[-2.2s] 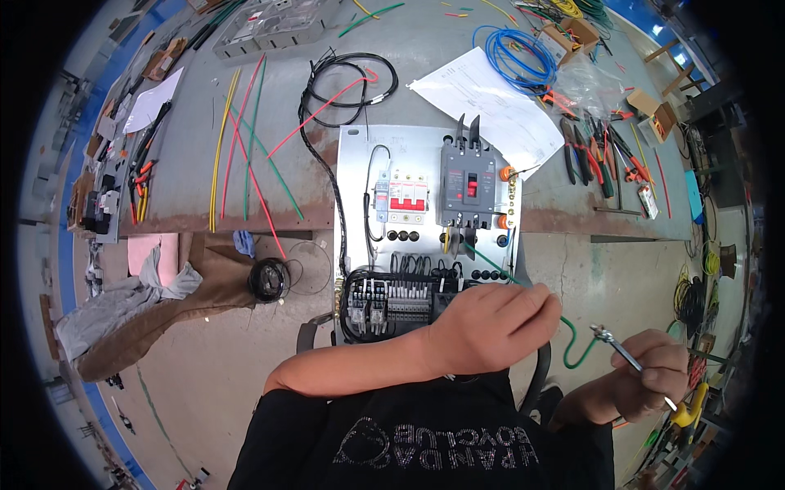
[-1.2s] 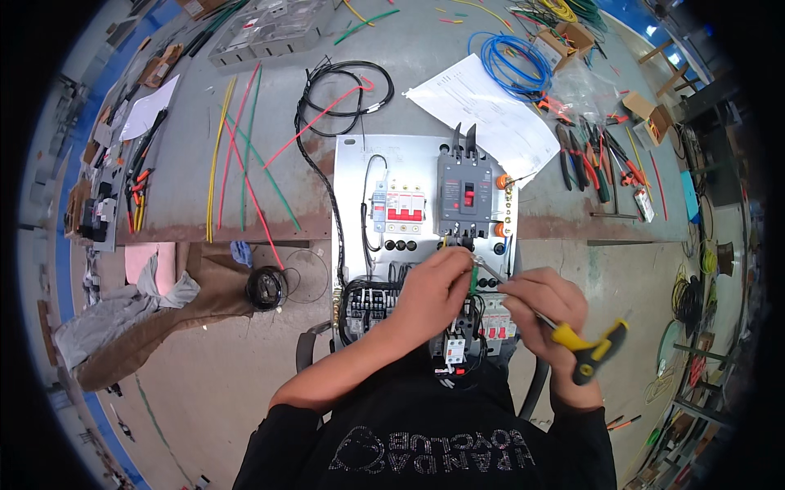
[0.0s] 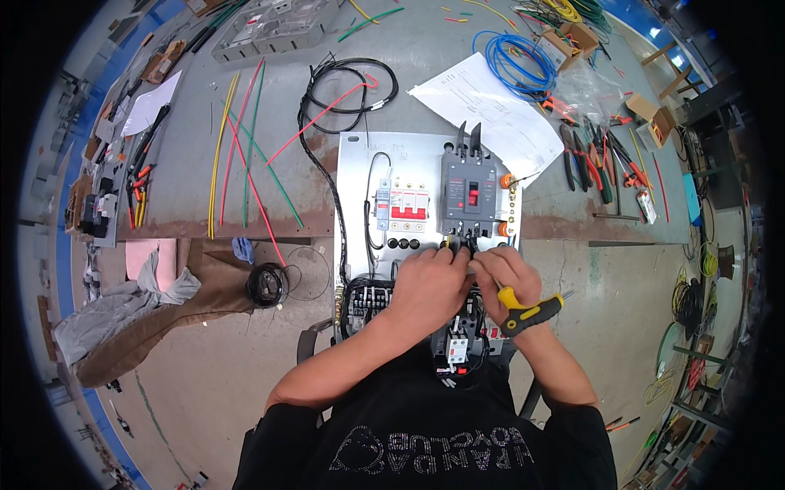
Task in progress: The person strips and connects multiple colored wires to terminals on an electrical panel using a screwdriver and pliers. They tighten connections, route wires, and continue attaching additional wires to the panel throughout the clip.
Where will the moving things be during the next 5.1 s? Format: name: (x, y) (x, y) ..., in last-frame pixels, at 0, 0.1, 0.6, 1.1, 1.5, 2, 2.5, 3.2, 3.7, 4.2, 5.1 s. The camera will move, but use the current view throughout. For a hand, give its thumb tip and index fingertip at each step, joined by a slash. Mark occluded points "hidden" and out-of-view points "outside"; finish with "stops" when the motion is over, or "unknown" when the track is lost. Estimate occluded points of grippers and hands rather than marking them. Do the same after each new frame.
yellow and black T-handle hex key: (507, 298) (505, 293) (498, 234) (453, 223) (479, 220) (470, 220) (492, 232) (486, 240) (478, 229) (461, 220) (465, 222)
left hand: (463, 278)/(463, 254) (465, 278)/(462, 254) (461, 250)/(465, 223) (487, 242)/(492, 216) (486, 242)/(498, 216) (483, 245)/(497, 217) (483, 247)/(501, 217) (448, 264)/(459, 249) (446, 262)/(457, 252) (442, 261)/(455, 251) (448, 262)/(452, 252)
right hand: (477, 268)/(476, 259) (477, 264)/(476, 256) (469, 236)/(474, 226) (467, 233)/(470, 223) (468, 238)/(468, 217) (468, 237)/(464, 209) (471, 242)/(467, 212) (474, 243)/(473, 236) (474, 239)/(474, 233) (463, 237)/(463, 219) (473, 233)/(477, 224)

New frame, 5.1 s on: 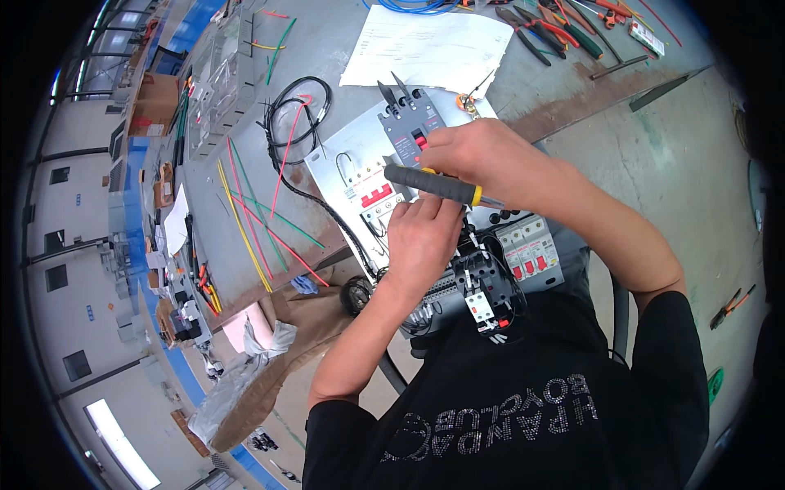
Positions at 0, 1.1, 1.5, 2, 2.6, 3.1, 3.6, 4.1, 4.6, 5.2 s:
yellow and black T-handle hex key: (428, 175) (461, 167) (458, 176) (454, 177) (434, 189) (444, 151) (435, 177) (419, 190) (420, 185) (422, 210)
left hand: (458, 213)/(453, 203) (461, 212)/(462, 204) (462, 213)/(462, 205) (456, 213)/(456, 200) (446, 223)/(452, 202) (446, 224)/(451, 202) (447, 223)/(450, 203) (450, 221)/(447, 216) (447, 223)/(452, 207) (454, 223)/(460, 217)
right hand: (443, 180)/(442, 169) (455, 187)/(433, 163) (454, 190)/(442, 176) (441, 202)/(404, 137) (455, 180)/(378, 160) (410, 188)/(444, 163) (441, 196)/(442, 162) (431, 218)/(381, 166) (445, 223)/(422, 162) (437, 214)/(422, 187)

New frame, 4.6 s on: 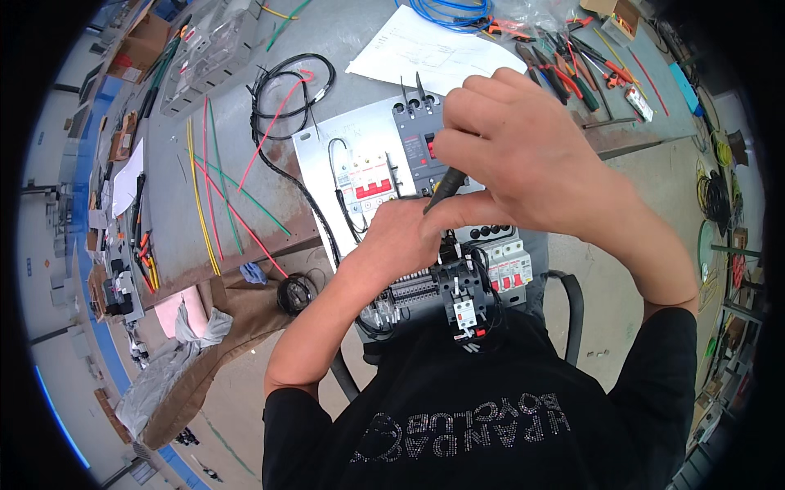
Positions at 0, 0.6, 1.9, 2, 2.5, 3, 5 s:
yellow and black T-handle hex key: (444, 186) (439, 210) (443, 205) (443, 208) (443, 192) hidden (561, 196)
left hand: (428, 231)/(436, 216) (436, 232)/(443, 227) (441, 231)/(463, 204) (442, 235)/(460, 213) (439, 225)/(448, 207) (411, 223)/(408, 214) (434, 224)/(426, 231)
right hand: (458, 227)/(454, 164) (452, 217)/(444, 188) (420, 244)/(385, 221) (416, 240)/(375, 211) (414, 219)/(390, 185) (448, 192)/(422, 175) (543, 201)/(519, 170)

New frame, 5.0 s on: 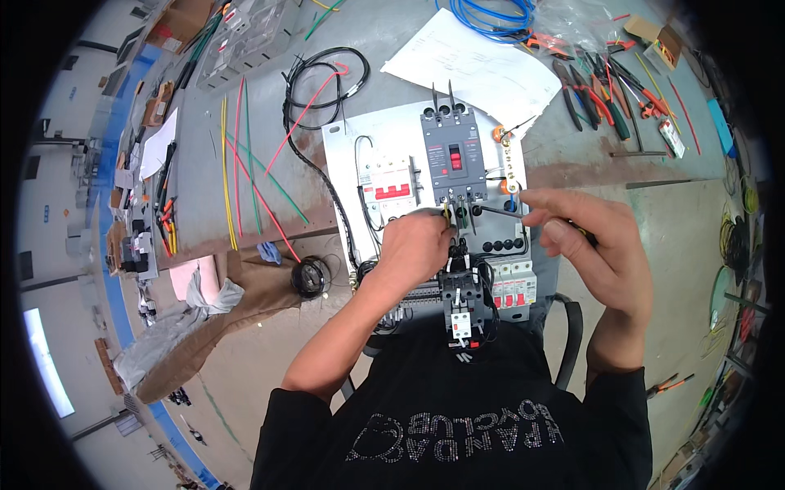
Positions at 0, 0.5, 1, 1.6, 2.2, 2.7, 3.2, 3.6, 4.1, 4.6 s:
yellow and black T-handle hex key: (569, 225) (537, 210) (507, 196) (498, 200) (498, 195) (508, 192) (501, 196) (495, 199) (484, 209) (470, 195)
left hand: (448, 231)/(439, 236) (441, 217)/(439, 211) (483, 200)/(493, 187) (485, 205)/(498, 192) (478, 200)/(487, 193) (478, 203)/(486, 194) (490, 203)/(493, 190) (500, 204)/(489, 191) (472, 213)/(480, 200) (465, 207)/(467, 198)
right hand: (551, 228)/(530, 194) (497, 222)/(471, 193) (470, 197)/(450, 143) (451, 215)/(454, 142) (495, 160)/(496, 93) (558, 228)/(562, 194) (456, 303)/(448, 236) (523, 259)/(556, 192) (478, 209)/(482, 191) (469, 213)/(477, 198)

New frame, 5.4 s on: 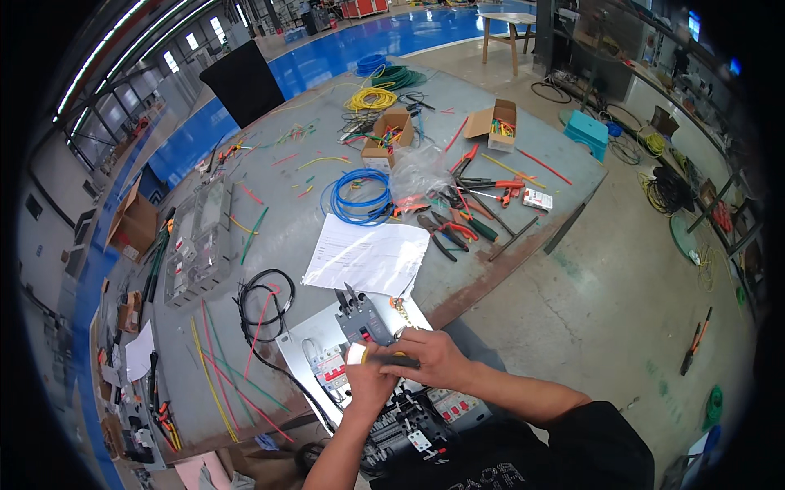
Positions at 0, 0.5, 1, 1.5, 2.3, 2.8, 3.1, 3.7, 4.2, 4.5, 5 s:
yellow and black T-handle hex key: (392, 358) (385, 369) (396, 367) (418, 356) (418, 348) (424, 338) (418, 340) (467, 284) (491, 310) (511, 320) (510, 317)
left hand: (394, 364)/(394, 355) (392, 363)/(391, 357) (395, 364)/(396, 353) (405, 357)/(398, 358) (404, 351)/(383, 306) (405, 345)/(382, 307) (405, 345)/(385, 308) (406, 357)/(400, 350) (400, 369)/(395, 359) (423, 384)/(426, 381) (428, 381)/(430, 376)
right hand: (391, 367)/(390, 354) (389, 369)/(387, 360) (393, 375)/(385, 360) (397, 366)/(418, 354) (408, 357)/(407, 350) (403, 350)/(420, 342) (407, 351)/(408, 346) (438, 317)/(442, 326) (459, 327)/(453, 331) (479, 326)/(472, 329) (481, 326)/(473, 330)

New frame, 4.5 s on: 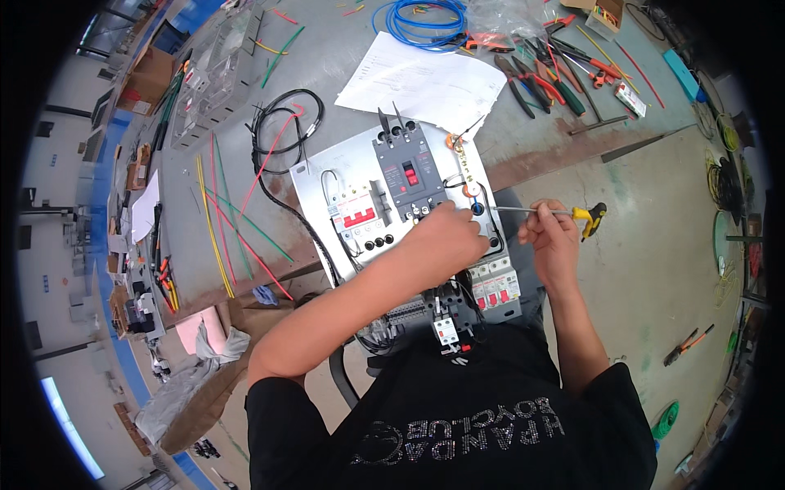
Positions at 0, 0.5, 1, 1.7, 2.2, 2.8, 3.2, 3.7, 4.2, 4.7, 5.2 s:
yellow and black T-handle hex key: (580, 214) (582, 210) (590, 208) (574, 182) (558, 179) (587, 193) (579, 192) (583, 160) (592, 173) hidden (749, 177)
bent red wire: (270, 149) (270, 149) (270, 149) (270, 149) (270, 149) (280, 129) (260, 116) (380, 158) (395, 175) (538, 208) (498, 221)
silver terminal bolt: hidden hidden (463, 221) (464, 201) (499, 149) (537, 156) (525, 161) (455, 144) (450, 163) (551, 142) (469, 171)
left hand: (460, 254)/(464, 252) (466, 251)/(470, 246) (463, 235)/(471, 217) (452, 198)/(464, 196) (341, 120)/(347, 113) (272, 142)/(269, 140) (260, 134)/(257, 134) (342, 193)/(336, 187) (349, 205)/(347, 198) (486, 235)/(494, 218) (464, 213)/(474, 202)
right hand: (543, 205)/(533, 205) (547, 205)/(535, 207) (535, 213)/(525, 211) (525, 183)/(510, 189) (548, 163)/(532, 163) (580, 176)/(566, 172) (570, 177)/(557, 175) (548, 147)/(524, 147) (534, 165)/(517, 162) (738, 152)/(684, 116) (624, 162)/(591, 139)

